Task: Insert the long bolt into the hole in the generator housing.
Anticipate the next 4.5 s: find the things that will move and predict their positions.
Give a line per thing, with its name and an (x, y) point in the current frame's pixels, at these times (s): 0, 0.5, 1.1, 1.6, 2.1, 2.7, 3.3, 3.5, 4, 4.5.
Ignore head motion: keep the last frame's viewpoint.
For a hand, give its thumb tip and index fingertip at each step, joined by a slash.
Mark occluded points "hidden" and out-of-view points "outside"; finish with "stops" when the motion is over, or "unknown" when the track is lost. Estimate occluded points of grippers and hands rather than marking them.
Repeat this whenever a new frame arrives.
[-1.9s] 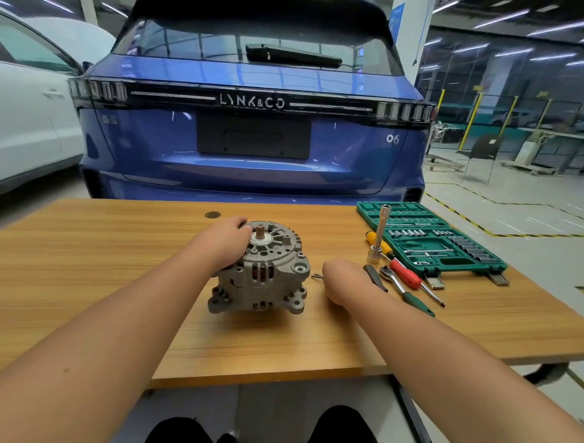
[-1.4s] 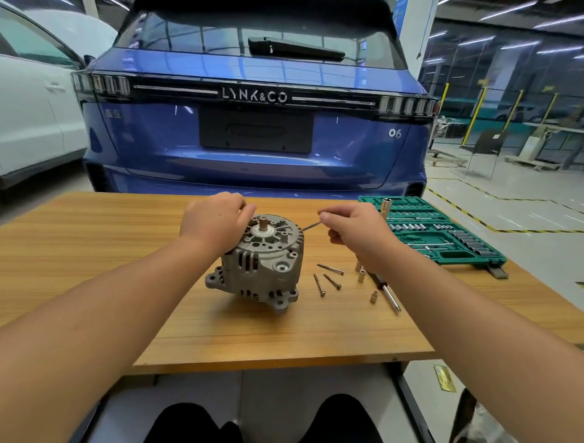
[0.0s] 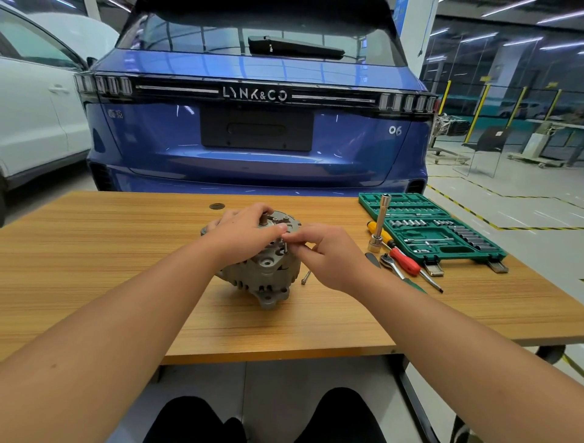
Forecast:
left hand: (284, 220)/(272, 207) (292, 221)/(273, 212) (297, 220)/(254, 211) (213, 214)/(235, 237) (206, 220)/(217, 226) (216, 224)/(225, 227) (208, 224)/(219, 229) (215, 224)/(223, 229) (214, 226)/(223, 229) (221, 231)/(226, 235)
right hand: (293, 242)/(279, 233) (289, 238)/(283, 233) (288, 236)/(287, 229) (285, 239)/(285, 234) (287, 237)/(288, 236) (287, 243)/(287, 240) (281, 238)/(285, 236) (282, 236)/(288, 237) (288, 239)/(295, 246) (289, 235)/(286, 234)

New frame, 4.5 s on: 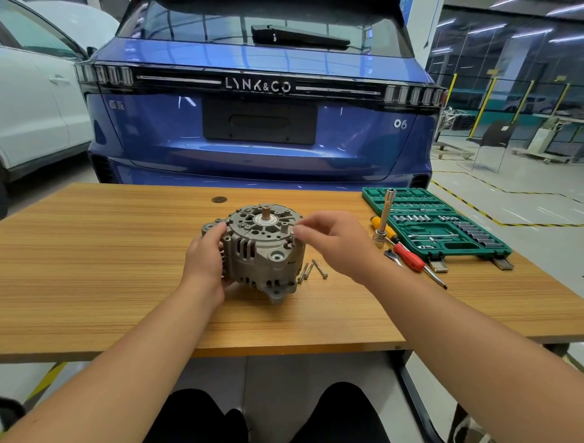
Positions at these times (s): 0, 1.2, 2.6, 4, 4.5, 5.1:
gray metal generator: (263, 249) (237, 253) (232, 247) (238, 247) stops
long steel bolt: (302, 273) hidden (264, 233) (234, 240) stops
long steel bolt: (308, 271) (308, 271) (308, 271) (308, 271) (301, 249) (290, 220)
left hand: (223, 225)/(228, 229) (207, 199)/(218, 213) (229, 221)/(204, 205) (254, 210)/(238, 202) (254, 211)/(245, 213) (273, 216)/(247, 212)
right hand: (293, 230)/(290, 229) (301, 276)/(293, 272) (269, 227)/(260, 223) (304, 273)/(304, 257) (297, 269)/(294, 267) (293, 209)/(293, 198)

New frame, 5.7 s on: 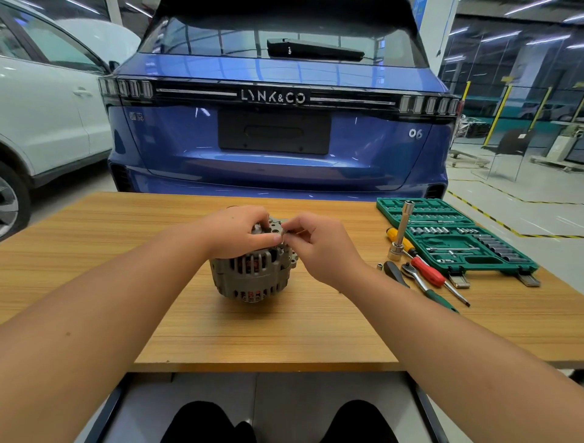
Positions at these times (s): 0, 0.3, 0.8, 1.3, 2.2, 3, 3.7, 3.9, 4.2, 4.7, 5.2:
long steel bolt: (282, 239) (281, 248) (270, 256) stops
long steel bolt: hidden hidden hidden (330, 285) (327, 279) (295, 230) (294, 240) stops
left hand: (283, 234)/(271, 229) (279, 229)/(273, 226) (279, 219)/(267, 220) (283, 222)/(269, 223) (288, 223)/(284, 222) (279, 223)/(273, 225) (276, 221)/(273, 223) (277, 222)/(275, 225) (278, 223)/(274, 225) (273, 219)/(274, 222) (318, 209)/(316, 209)
right hand: (285, 233)/(279, 224) (287, 252)/(278, 241) (302, 255)/(290, 232) (336, 290)/(336, 291) (338, 283)/(333, 276) (297, 207)/(294, 203) (302, 242)/(289, 228) (305, 243)/(289, 228) (306, 241)/(289, 226) (310, 246)/(294, 221) (394, 258)/(387, 253)

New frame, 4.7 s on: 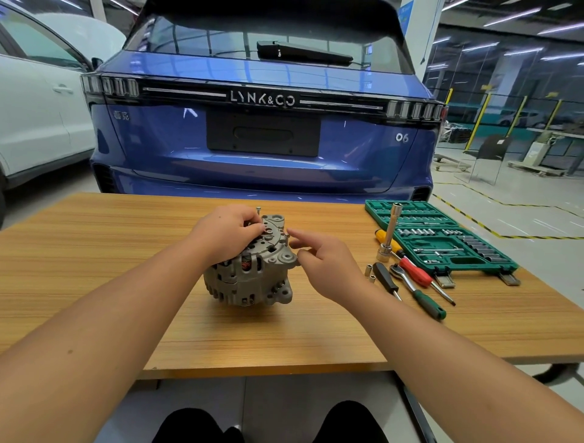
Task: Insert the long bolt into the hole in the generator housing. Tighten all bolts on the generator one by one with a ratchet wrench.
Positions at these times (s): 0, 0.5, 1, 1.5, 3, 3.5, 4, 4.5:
black-handled socket driver: (386, 280) (386, 280) (396, 282) (392, 274) (382, 254) (371, 271) (367, 272) (364, 271)
small steel socket: (372, 278) (372, 278) (372, 278) (372, 278) (352, 307) (353, 312) hidden hidden
green-handled ratchet wrench: (417, 292) (417, 292) (417, 292) (417, 292) (417, 292) (417, 292) (417, 292) (403, 274)
left hand: (264, 221)/(265, 224) (310, 211)/(307, 211) (367, 287)/(371, 277) (358, 276)/(352, 269) (363, 305)/(351, 309) (360, 306)/(348, 315) (358, 302)/(354, 313) (360, 301)/(353, 311)
right hand: (301, 248)/(286, 223) (383, 259)/(377, 255) (396, 285)/(394, 285) (385, 282)/(390, 281) (365, 253)/(367, 242) (354, 271)/(365, 256) (345, 279)/(356, 265) (416, 288)/(408, 274)

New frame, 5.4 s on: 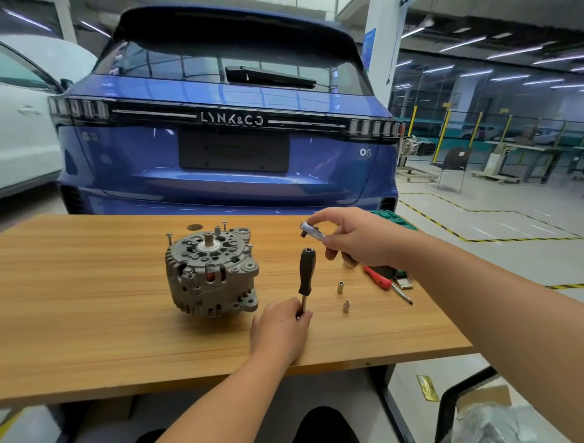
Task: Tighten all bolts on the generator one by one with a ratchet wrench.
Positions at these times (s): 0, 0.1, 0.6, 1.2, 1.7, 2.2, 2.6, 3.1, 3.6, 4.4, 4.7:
black-handled socket driver: (306, 279) (306, 277) (307, 277) (305, 278) (304, 278) (307, 281) (306, 281) (285, 220) (259, 182) (251, 183) (247, 197)
small steel socket: hidden hidden hidden hidden hidden hidden hidden (282, 273) (251, 232) hidden hidden
green-handled ratchet wrench: (327, 238) (328, 238) (330, 246) (327, 247) (331, 249) (320, 248) (357, 254) (325, 160) (292, 119) (290, 138) (207, 150)
left hand: (310, 305)/(304, 313) (310, 305)/(304, 313) (308, 303)/(303, 313) (303, 305)/(305, 312) (304, 305)/(305, 313) (301, 305)/(303, 315) (303, 305)/(304, 317) (269, 277)/(271, 274) (249, 246)/(246, 222) (258, 226)/(260, 232) (257, 228)/(259, 237)
right hand: (320, 236)/(304, 221) (321, 236)/(303, 223) (325, 244)/(303, 232) (322, 249)/(301, 237) (327, 253)/(302, 239) (305, 260)/(309, 262) (310, 240)/(292, 253) (292, 165)/(282, 179) (266, 129)/(259, 136) (259, 127)/(245, 121) (232, 146)/(221, 141)

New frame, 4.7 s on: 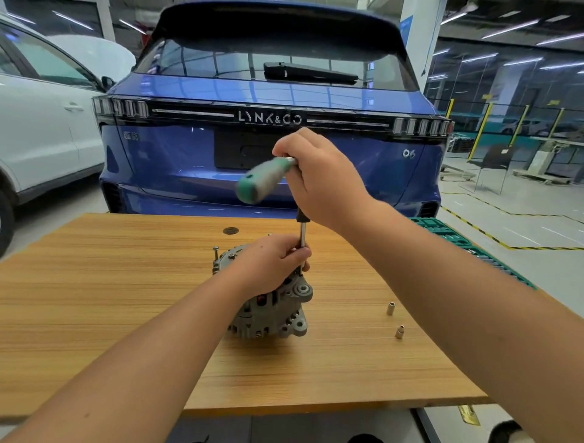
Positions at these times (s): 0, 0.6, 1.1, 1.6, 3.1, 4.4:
black-handled socket driver: (303, 215) (306, 206) (306, 199) (296, 196) (301, 197) (306, 197)
green-handled ratchet wrench: (276, 171) (255, 144) (322, 140) (352, 159) (339, 142) (342, 143)
left hand: (309, 246)/(311, 257) (310, 244)/(313, 254) (308, 237)/(302, 249) (310, 236)/(302, 250) (310, 243)/(306, 256) (309, 241)/(304, 255)
right hand: (292, 160)/(279, 153) (268, 144)/(299, 166) (306, 137)/(301, 140) (300, 143)/(296, 133) (301, 155)/(304, 144) (316, 151)/(321, 148)

